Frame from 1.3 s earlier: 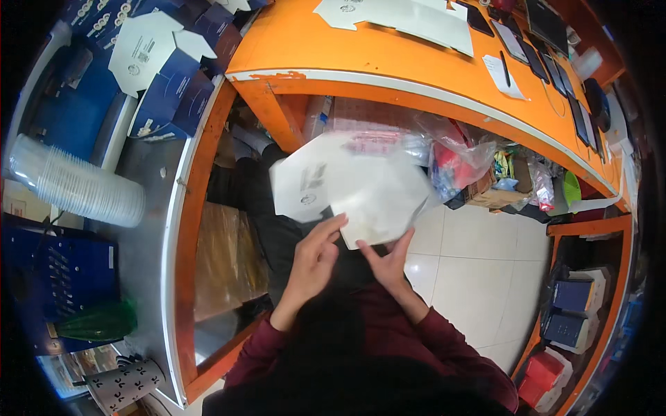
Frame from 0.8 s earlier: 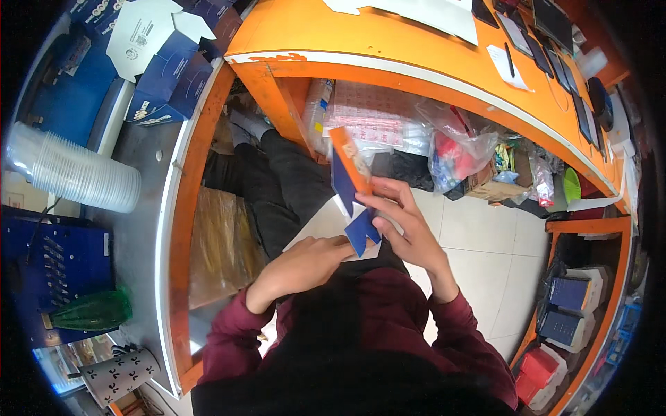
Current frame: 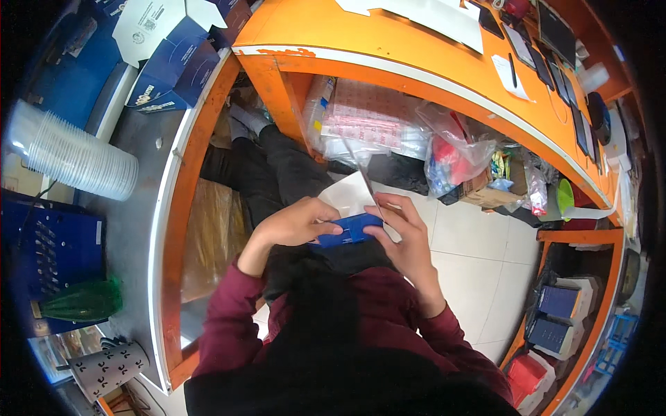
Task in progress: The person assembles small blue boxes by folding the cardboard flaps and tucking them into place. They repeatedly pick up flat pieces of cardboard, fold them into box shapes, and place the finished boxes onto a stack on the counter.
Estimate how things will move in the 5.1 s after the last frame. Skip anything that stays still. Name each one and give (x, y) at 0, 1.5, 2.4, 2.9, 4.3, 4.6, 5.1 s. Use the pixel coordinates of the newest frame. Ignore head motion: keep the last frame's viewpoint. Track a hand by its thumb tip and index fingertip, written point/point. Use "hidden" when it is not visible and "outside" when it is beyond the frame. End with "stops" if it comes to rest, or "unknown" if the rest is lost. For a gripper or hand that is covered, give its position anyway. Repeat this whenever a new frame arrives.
blue and white cardboard box: (348, 210) (348, 179) (139, 39) (158, 55) stops
blue and white cardboard box: (421, 15) (421, 15) (421, 15) (425, 5) (318, 225) (325, 219) (318, 191)
left hand: (341, 232)/(332, 235) (334, 212)/(335, 199) (156, 42)/(159, 40) (320, 49)/(317, 26) (345, 257)/(346, 250) (310, 257)/(303, 245) (302, 237)/(300, 233)
right hand: (372, 226)/(374, 208) (373, 205)/(379, 203) (440, 96)/(452, 61) (461, 47)/(457, 39) (370, 242)/(377, 238) (373, 233)/(374, 230) (356, 241)/(353, 240)

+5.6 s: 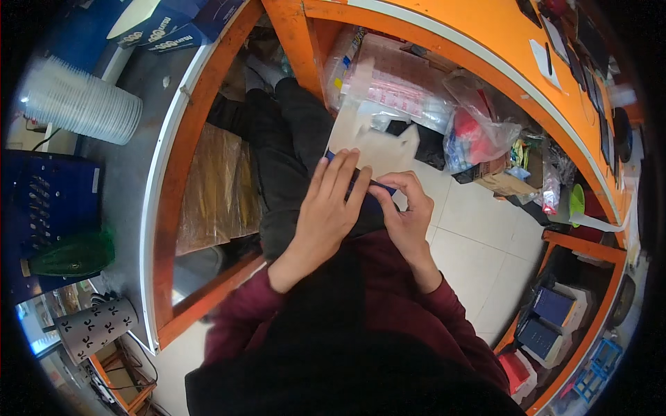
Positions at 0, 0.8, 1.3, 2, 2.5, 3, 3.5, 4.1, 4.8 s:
blue and white cardboard box: (166, 17) (166, 17) (166, 17) (166, 17) (166, 17) (166, 17) (166, 17) hidden (323, 169)
blue and white cardboard box: (366, 161) (345, 148) (361, 174) (356, 170) (366, 156) (344, 25) outside outside (364, 214)
left hand: (348, 202)/(362, 171) (355, 207)/(370, 162) (339, 203)/(339, 202) (354, 204)/(349, 197) (338, 171)/(335, 154) (368, 168)/(404, 133) (132, 32)/outside (107, 15)/(104, 9) (321, 220)/(326, 214)
right hand: (371, 193)/(375, 184) (366, 195)/(391, 163) (404, 185)/(400, 173) (388, 181)/(391, 172) (388, 173)/(394, 173) (394, 143)/(396, 107) (435, 46)/(484, 27) (470, 46)/(485, 36) (374, 221)/(375, 191)

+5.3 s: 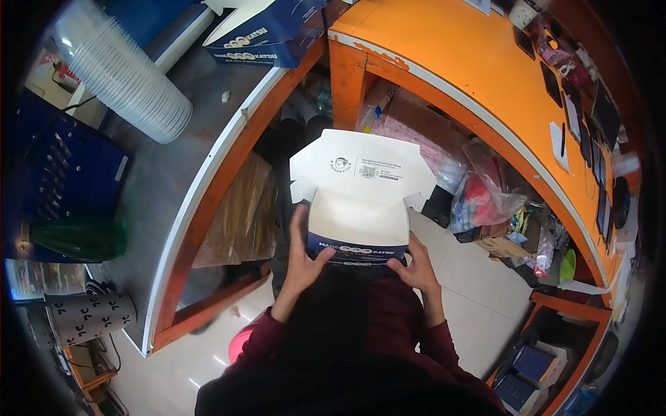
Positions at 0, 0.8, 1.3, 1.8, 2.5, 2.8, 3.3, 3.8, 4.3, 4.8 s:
blue and white cardboard box: (359, 210) (385, 217) (352, 221) (363, 212) (347, 218) (368, 216) (382, 214) (373, 209) (376, 215) (379, 216)
blue and white cardboard box: (359, 262) (385, 266) (354, 271) (367, 263) (376, 274) (380, 276) (380, 255) (379, 268) stops
left hand: (342, 251)/(306, 211) (351, 261)/(334, 226) (319, 257)/(309, 237) (347, 232)/(345, 206) (382, 267)/(380, 259) (378, 266)/(372, 221) (345, 270)/(335, 230) (338, 277)/(334, 244) (339, 281)/(335, 251) (340, 278)/(339, 244)
right hand: (383, 261)/(395, 227) (415, 258)/(431, 225) (388, 264)/(400, 232) (386, 268)/(400, 243) (382, 275)/(393, 260) (392, 275)/(405, 259) (414, 259)/(439, 214) (349, 238)/(343, 230) (345, 247)/(342, 236) (349, 244)/(345, 239)

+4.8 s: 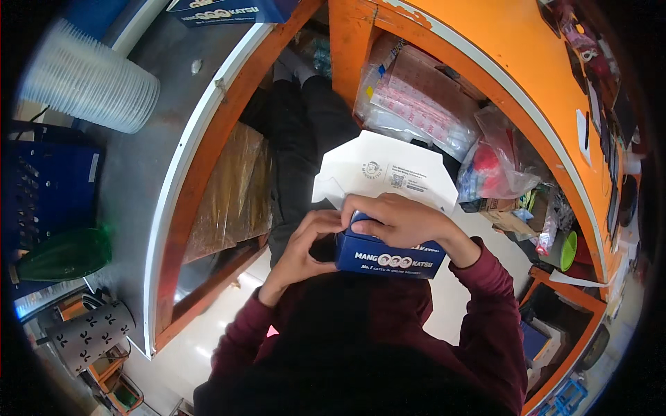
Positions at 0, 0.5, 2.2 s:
blue and white cardboard box: (387, 196) (391, 193) (418, 257)
blue and white cardboard box: (388, 261) (393, 256) (407, 272)
left hand: (344, 265)/(342, 229) (350, 262)/(347, 220) (356, 224)/(349, 214)
right hand: (355, 232)/(349, 225) (361, 220)/(350, 207) (463, 288)/(486, 280)

